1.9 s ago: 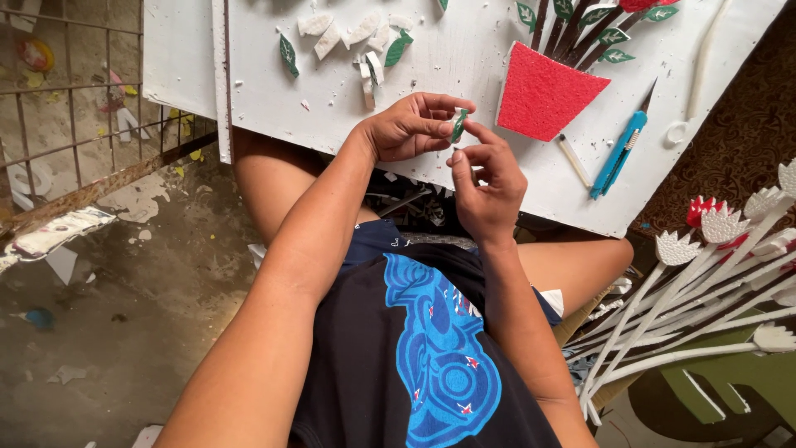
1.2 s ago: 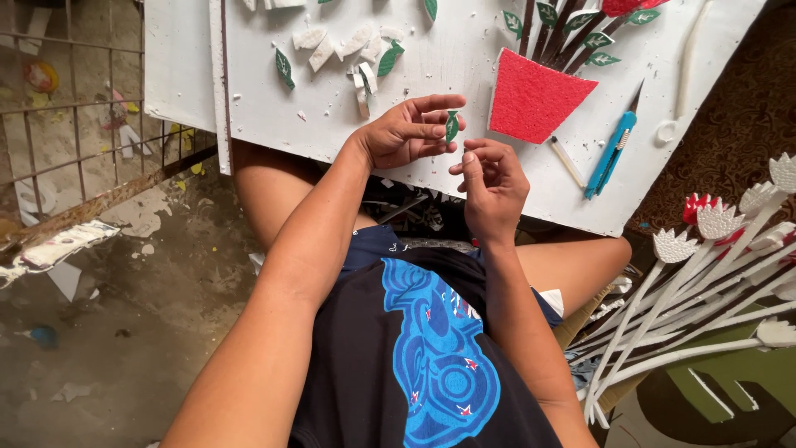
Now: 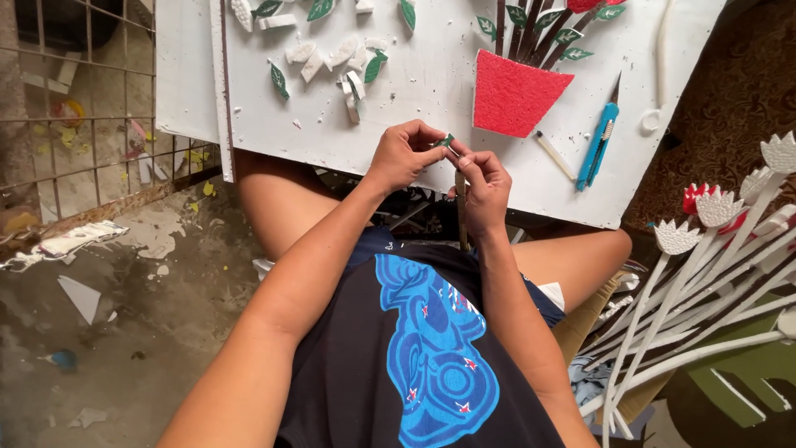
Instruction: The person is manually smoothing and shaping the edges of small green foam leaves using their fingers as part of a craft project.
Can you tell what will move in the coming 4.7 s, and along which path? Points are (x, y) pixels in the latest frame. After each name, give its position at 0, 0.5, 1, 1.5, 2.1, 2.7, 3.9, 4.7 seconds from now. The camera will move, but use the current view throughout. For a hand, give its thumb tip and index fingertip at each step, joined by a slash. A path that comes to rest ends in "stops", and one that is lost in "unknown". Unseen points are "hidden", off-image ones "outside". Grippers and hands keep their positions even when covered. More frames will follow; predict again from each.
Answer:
thin brown stick tool: (461, 202) (461, 202) (468, 194) (467, 190) (454, 180) (452, 178) hidden hidden
left hand: (443, 153)/(443, 137) (434, 141)/(444, 136) (441, 150)/(449, 123) (432, 146)/(451, 118) (432, 149)/(457, 123) (429, 149)/(454, 122) (431, 145)/(454, 118) (430, 147)/(446, 117)
right hand: (464, 158)/(463, 164) (463, 159)/(462, 164) (465, 149)/(465, 153) (460, 149)/(460, 153) (447, 150)/(447, 156) (445, 149)/(445, 156) (465, 160)/(458, 164) (433, 174)/(434, 181)

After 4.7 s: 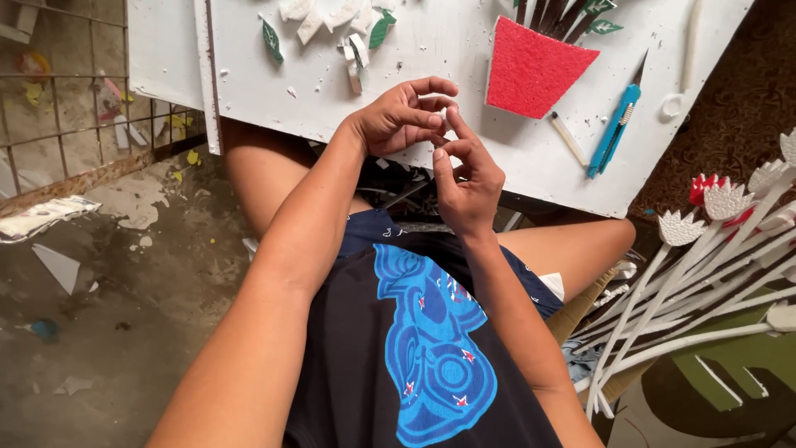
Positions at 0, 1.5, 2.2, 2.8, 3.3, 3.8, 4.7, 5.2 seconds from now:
thin brown stick tool: hidden hidden hidden hidden (475, 184) (458, 129) hidden hidden
right hand: (439, 155)/(439, 162) (464, 147)/(468, 143) (447, 133)/(448, 134) (471, 166)/(472, 171) (480, 139)/(476, 135) (458, 129)/(459, 138) (447, 130)/(452, 139) (446, 129)/(450, 140)

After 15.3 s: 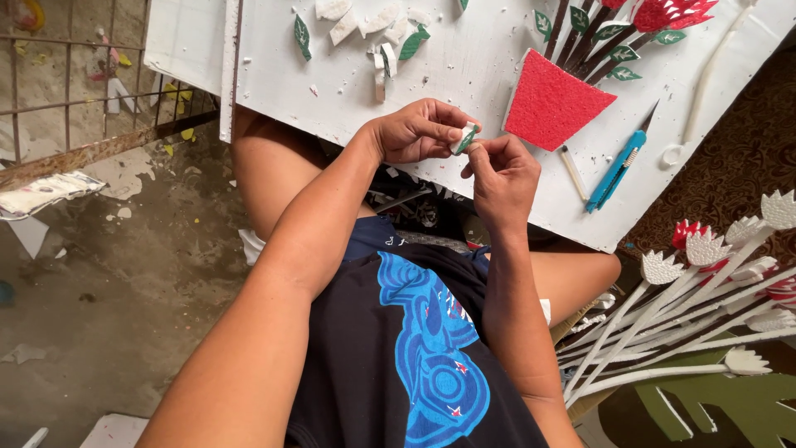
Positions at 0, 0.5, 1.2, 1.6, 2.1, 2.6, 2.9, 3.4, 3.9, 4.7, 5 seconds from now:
right hand: (475, 148)/(473, 152) (476, 145)/(472, 151) (474, 142)/(471, 149) (473, 144)/(471, 150) (474, 140)/(472, 148) (470, 144)/(468, 151) (494, 145)/(492, 150) (503, 136)/(498, 142) (504, 135)/(502, 138) (486, 140)/(482, 144) (485, 139)/(480, 145)

